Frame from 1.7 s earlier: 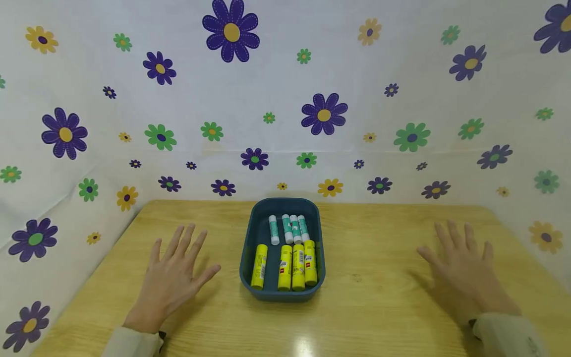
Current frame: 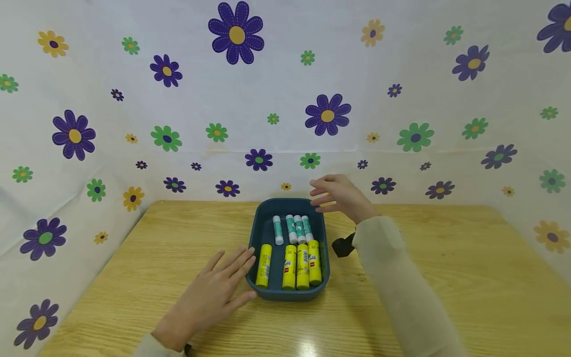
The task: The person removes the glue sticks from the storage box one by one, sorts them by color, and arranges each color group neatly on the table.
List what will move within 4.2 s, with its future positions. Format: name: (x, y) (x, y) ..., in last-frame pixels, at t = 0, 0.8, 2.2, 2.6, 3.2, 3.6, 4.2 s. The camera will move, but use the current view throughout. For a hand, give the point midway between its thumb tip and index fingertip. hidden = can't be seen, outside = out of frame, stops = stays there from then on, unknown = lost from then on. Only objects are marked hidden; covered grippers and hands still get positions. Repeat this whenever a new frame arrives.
green and white glue stick: (277, 230) (277, 230) (266, 233) (263, 231) (267, 221) (279, 208) (310, 199)
right hand: (313, 184) (290, 196) (269, 216) (267, 217) (268, 213) (280, 200) (310, 191)

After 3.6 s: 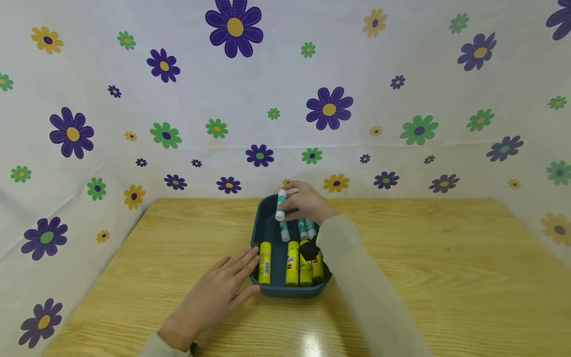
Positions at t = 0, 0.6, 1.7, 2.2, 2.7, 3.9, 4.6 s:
green and white glue stick: (281, 204) (312, 195) (357, 223) (361, 227) stops
right hand: (282, 197) (312, 187) (355, 213) (358, 219) (357, 220) (361, 205) (323, 180)

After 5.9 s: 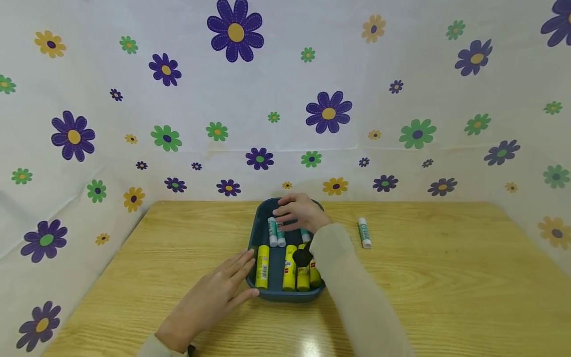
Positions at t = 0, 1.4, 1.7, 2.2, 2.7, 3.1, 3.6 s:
green and white glue stick: (272, 232) (268, 231) (264, 230) (265, 222) (278, 208) (291, 199) (308, 197)
right hand: (278, 206) (272, 219) (267, 220) (268, 213) (279, 199) (292, 191) (309, 188)

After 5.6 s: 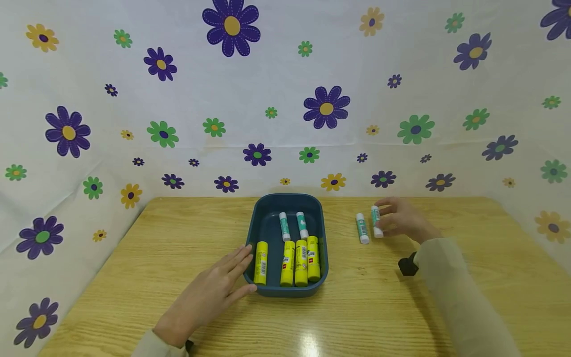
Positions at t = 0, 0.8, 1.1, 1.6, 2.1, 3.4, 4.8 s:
green and white glue stick: (285, 226) (285, 226) (285, 226) (285, 226) (285, 226) (285, 226) (262, 228)
right hand: (374, 214) (367, 219) (367, 220) (370, 207) (347, 182) (287, 201) (266, 219)

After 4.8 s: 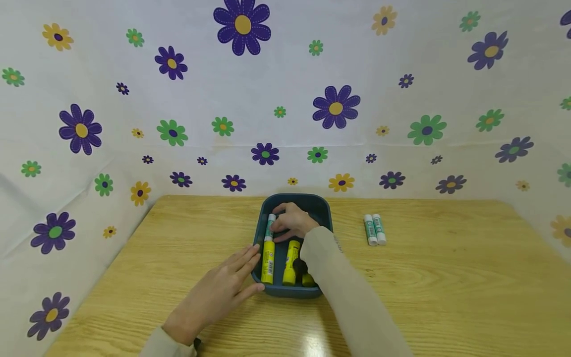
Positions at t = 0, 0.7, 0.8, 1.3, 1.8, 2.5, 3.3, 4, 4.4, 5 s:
green and white glue stick: (270, 227) (268, 225) (268, 225) (269, 217) (284, 200) (311, 193) (338, 195) (377, 201) (392, 208) (396, 222)
right hand: (273, 219) (271, 215) (270, 215) (272, 207) (288, 190) (313, 183) (339, 185) (375, 191) (390, 197) (392, 213)

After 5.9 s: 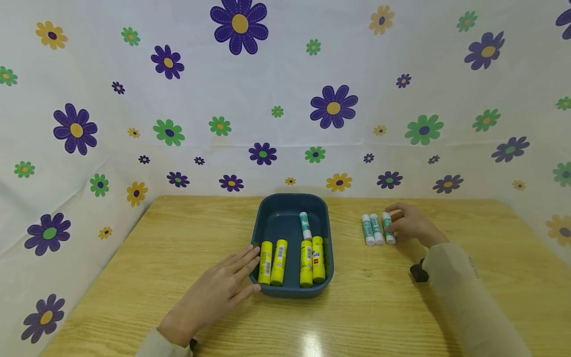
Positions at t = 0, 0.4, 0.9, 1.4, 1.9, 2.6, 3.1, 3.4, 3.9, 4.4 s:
green and white glue stick: (305, 225) (305, 225) (305, 225) (305, 225) (305, 225) (305, 225) (305, 225) (306, 226) (300, 229) (287, 228)
right hand: (383, 219) (382, 218) (384, 206) (353, 185) (325, 185) (303, 196) (297, 205) (298, 207) (294, 214) (289, 217)

